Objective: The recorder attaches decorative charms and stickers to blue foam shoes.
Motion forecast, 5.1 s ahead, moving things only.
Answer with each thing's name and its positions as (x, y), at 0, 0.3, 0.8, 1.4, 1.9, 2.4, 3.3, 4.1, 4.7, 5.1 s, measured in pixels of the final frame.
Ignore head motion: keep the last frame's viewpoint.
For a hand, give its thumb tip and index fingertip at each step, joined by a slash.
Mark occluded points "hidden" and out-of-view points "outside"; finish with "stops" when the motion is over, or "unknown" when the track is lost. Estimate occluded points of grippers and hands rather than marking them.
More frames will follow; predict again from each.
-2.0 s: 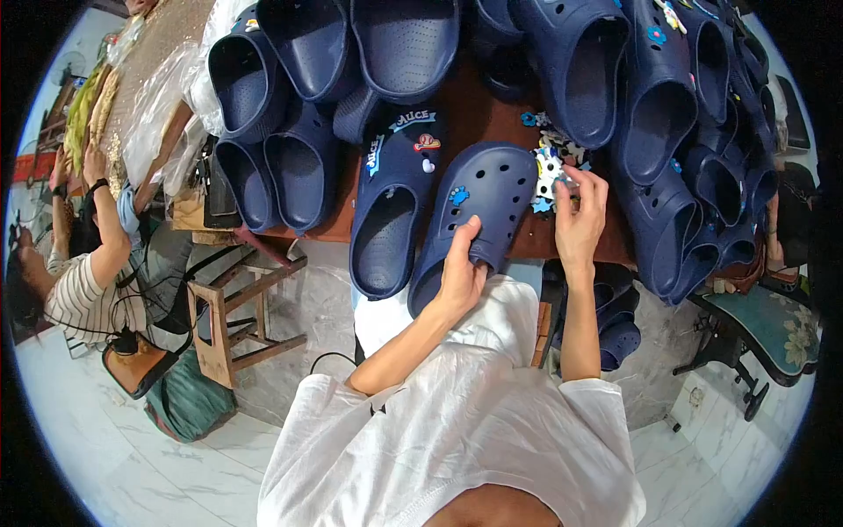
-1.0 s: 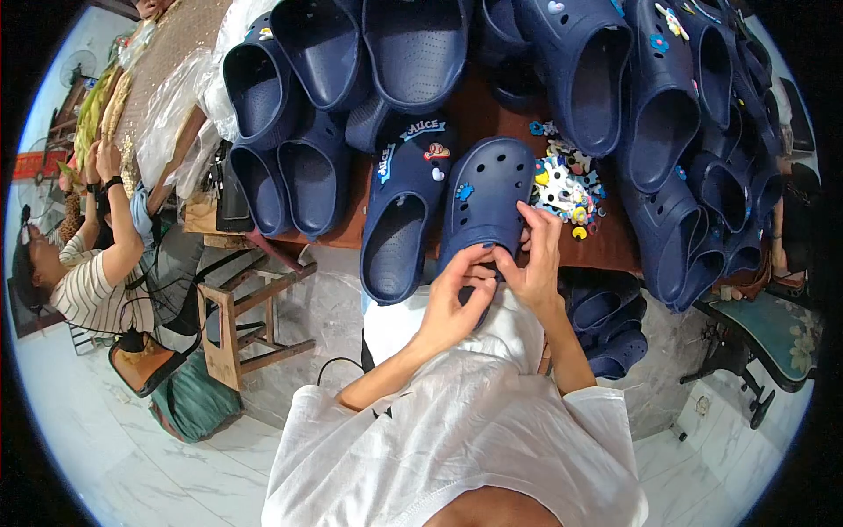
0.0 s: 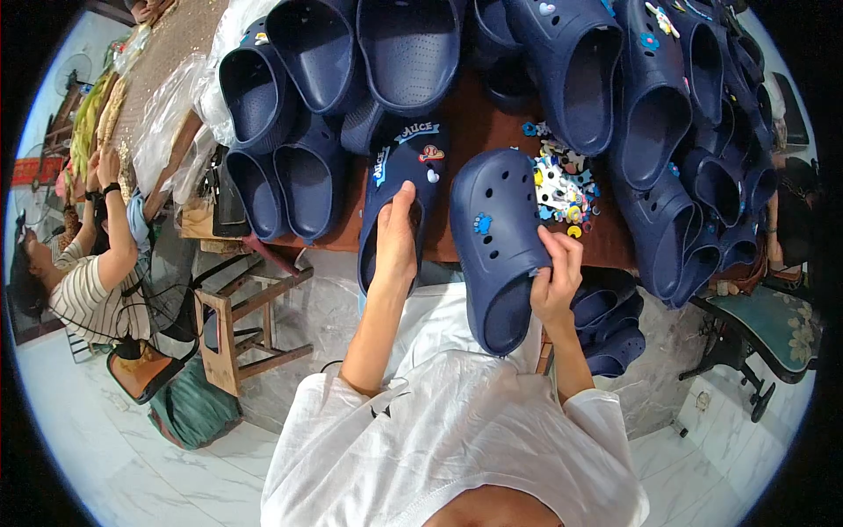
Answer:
navy clog with blue paw charm: (501, 244) (492, 243) (412, 208) (404, 204) stops
navy clog with Alice charms: (400, 202) (402, 210) (325, 242) (490, 249) (495, 234) (478, 238) stops
small white heart charm: (432, 177) (414, 213) (325, 262) (504, 271) (520, 250) (510, 235) (516, 227) (541, 212) hidden hidden
red and white baseball charm: (431, 155) (416, 182) (318, 221) (516, 231) (526, 219) (508, 209) (510, 212) (519, 212) stops
blue Alice banner charm: (418, 130) (405, 148) (294, 179) (512, 185) (518, 182) (493, 179) (495, 183) (505, 183) stops
left hand: (404, 180)/(426, 182) (374, 226)/(396, 207) (276, 306)/(299, 273) (449, 285)/(475, 256) (487, 262)/(500, 246) (487, 257)/(497, 253) (482, 255)/(498, 249) (486, 254)/(505, 254) (497, 259)/(507, 280) (499, 263)/(508, 265)
right hand: (546, 261)/(545, 230) (528, 253)/(524, 223) (429, 206)/(430, 179) (508, 189)/(514, 164) (531, 183)/(539, 155) (529, 215)/(535, 214) (512, 228)/(522, 238) (535, 215)/(548, 206) (513, 211)/(531, 209) (516, 205)/(530, 213)

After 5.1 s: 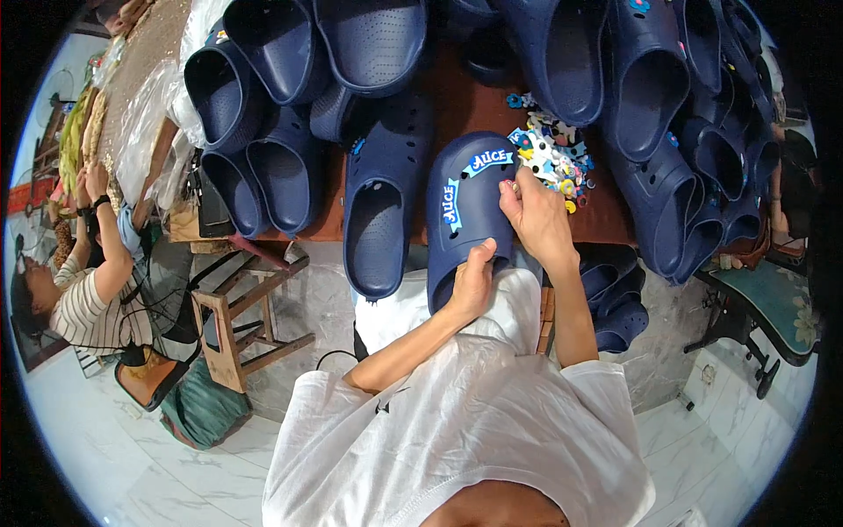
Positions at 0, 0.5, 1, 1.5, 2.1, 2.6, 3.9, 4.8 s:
red and white baseball charm: (508, 186) (570, 181) hidden hidden hidden hidden hidden hidden
blue Alice banner charm: (489, 161) (477, 158) (483, 163) (493, 169) (497, 177) (483, 188) (512, 218) (501, 216)
left hand: (489, 246)/(500, 247) (468, 237)/(481, 222) (471, 240)/(489, 228) (485, 244)/(507, 244) (497, 255)/(506, 249) (492, 243)/(504, 239) (504, 255)/(501, 243) (498, 255)/(495, 242)
right hand: (505, 184)/(521, 191) (561, 184)/(573, 176) (563, 182)/(575, 160) (506, 182)/(512, 163) (492, 181)/(509, 167) (479, 189)/(495, 183) (519, 215)/(516, 212) (509, 215)/(511, 211)

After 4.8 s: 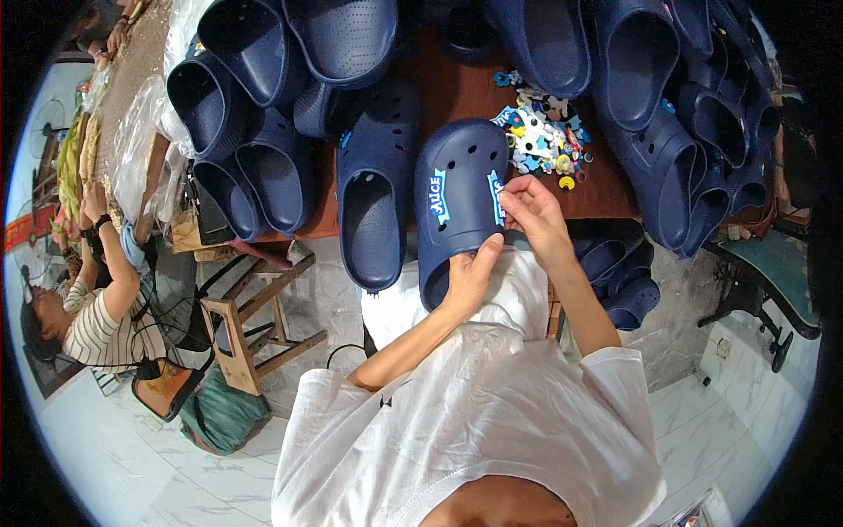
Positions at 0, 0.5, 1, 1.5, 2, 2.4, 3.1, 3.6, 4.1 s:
blue Alice banner charm: (497, 198) (491, 195) (498, 190) (487, 190) (489, 190) (495, 190) (505, 203) (510, 208) (513, 212)
round yellow charm: (566, 182) (566, 182) (566, 182) (566, 182) (569, 183) (543, 171) (482, 153) (486, 157) (503, 169)
left hand: (496, 237)/(492, 224) (479, 228)/(488, 212) (482, 229)/(487, 213) (450, 223)/(473, 205) (455, 224)/(469, 211) (465, 226)/(475, 211) (479, 227)/(486, 219) (491, 236)/(490, 226) (502, 253)/(501, 243)
right hand: (504, 196)/(506, 191) (509, 194)/(498, 184) (500, 198)/(508, 174) (491, 222)/(498, 196) (570, 190)/(577, 179) (550, 175)/(548, 164) (493, 165)/(496, 152) (498, 164)/(501, 157) (514, 171)/(512, 158)

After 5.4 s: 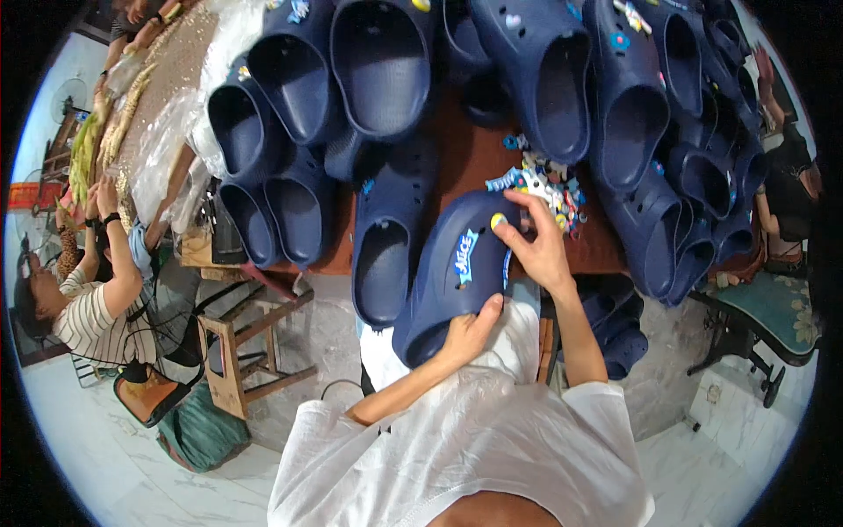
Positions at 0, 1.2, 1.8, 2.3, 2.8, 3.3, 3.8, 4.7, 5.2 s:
navy clog with blue paw charm: (391, 227) (391, 227) (391, 227) (391, 227) (399, 218) (405, 215) (403, 227) (400, 219) (397, 220)
navy clog with Alice charms: (460, 274) (480, 229) (501, 209) (556, 51) outside outside outside stops
navy clog with flower and cartoon charms: (382, 55) (382, 55) (382, 55) (382, 55) (382, 55) (382, 55) (382, 55) (420, 90) (415, 67)
blue Alice banner charm: (506, 267) (524, 217) (543, 185) outside hidden hidden hidden hidden hidden
round yellow charm: (499, 221) (486, 173) (496, 141) outside hidden hidden hidden hidden hidden
left hand: (498, 299)/(500, 300) (497, 254)/(507, 275) (533, 268)/(532, 235) (439, 315)/(452, 300) (392, 296)/(399, 280) (388, 284)/(389, 267) (395, 286)/(397, 267) (383, 230)/(398, 217) (380, 215)/(403, 207)
right hand: (501, 228)/(510, 199) (498, 311)/(510, 271) (502, 323)/(512, 282) (619, 169)/(606, 133) outside outside outside (451, 169)/(467, 156) (395, 99)/(417, 82)

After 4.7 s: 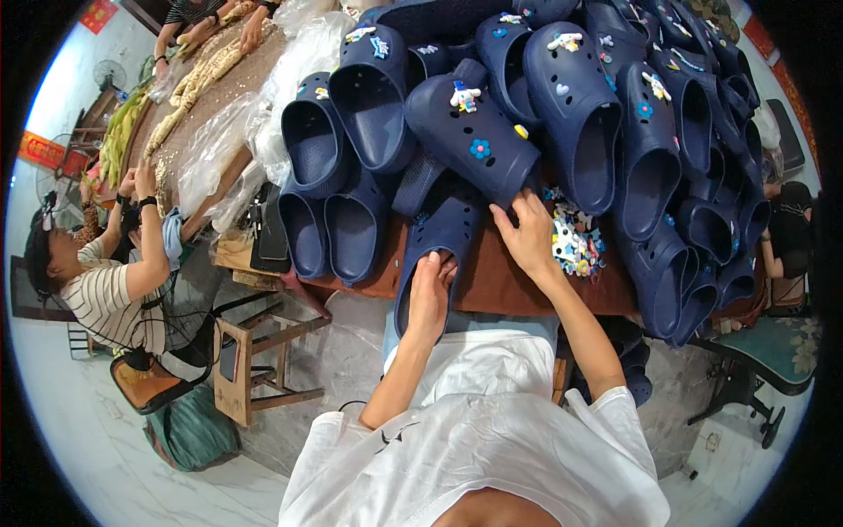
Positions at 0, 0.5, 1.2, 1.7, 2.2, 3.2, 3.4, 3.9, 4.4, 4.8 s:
navy clog with blue paw charm: (439, 250) (436, 251) (453, 271) (455, 267) (456, 266) (467, 283) (468, 284) (470, 284) (472, 282) (473, 289)
navy clog with flower and cartoon charms: (472, 136) (477, 116) (453, 114) (448, 63) (454, 109) stops
left hand: (430, 256)/(442, 247) (428, 243)/(448, 238) (448, 272)/(466, 266) (447, 275)/(463, 271) (438, 268)/(456, 257) (452, 285)/(462, 275) (453, 286)/(460, 273) (460, 295)/(471, 273) (461, 301)/(472, 274) (465, 306)/(476, 279)
right hand: (495, 209)/(509, 199) (461, 142)/(480, 130) (440, 130)/(448, 123) (414, 58)/(433, 38) (489, 177)/(483, 169) (565, 292)/(569, 283) (558, 286)/(568, 275) (550, 280)/(565, 274) (548, 285)/(561, 279) (561, 278)/(559, 272)

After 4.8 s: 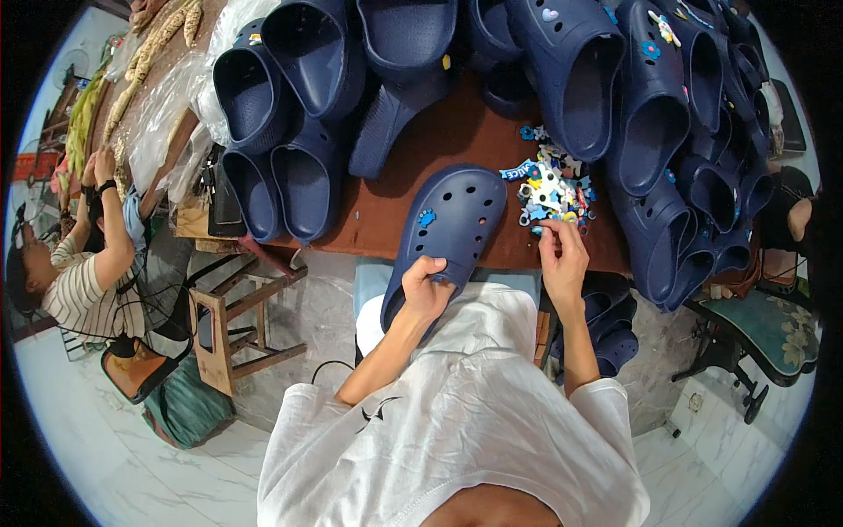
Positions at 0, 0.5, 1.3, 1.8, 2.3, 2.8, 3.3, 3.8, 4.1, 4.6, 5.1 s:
small white heart charm: hidden hidden hidden hidden hidden hidden hidden hidden (526, 218) (527, 215) (467, 250)
small blue and white charm: (544, 224) (494, 209) (497, 205) (497, 200) (498, 202) (497, 206) (490, 200) (458, 186) (450, 180) stops
left hand: (436, 262)/(449, 229) (443, 264)/(456, 234) (458, 275)/(464, 262) (468, 286)/(471, 274) (474, 283)/(470, 283) (470, 286)/(465, 282) (462, 283)/(459, 278) (432, 259)/(436, 237) (445, 254)/(432, 229) (450, 250)/(437, 230) (448, 251)/(440, 232)
right hand: (546, 229)/(545, 223) (503, 209)/(501, 201) (499, 207)/(501, 198) (499, 202)/(503, 194) (501, 203)/(508, 183) (501, 205)/(496, 172) (494, 204)/(495, 174) (476, 191)/(485, 169) (534, 221)/(536, 213) (524, 222)/(533, 218) (476, 251)/(470, 240)

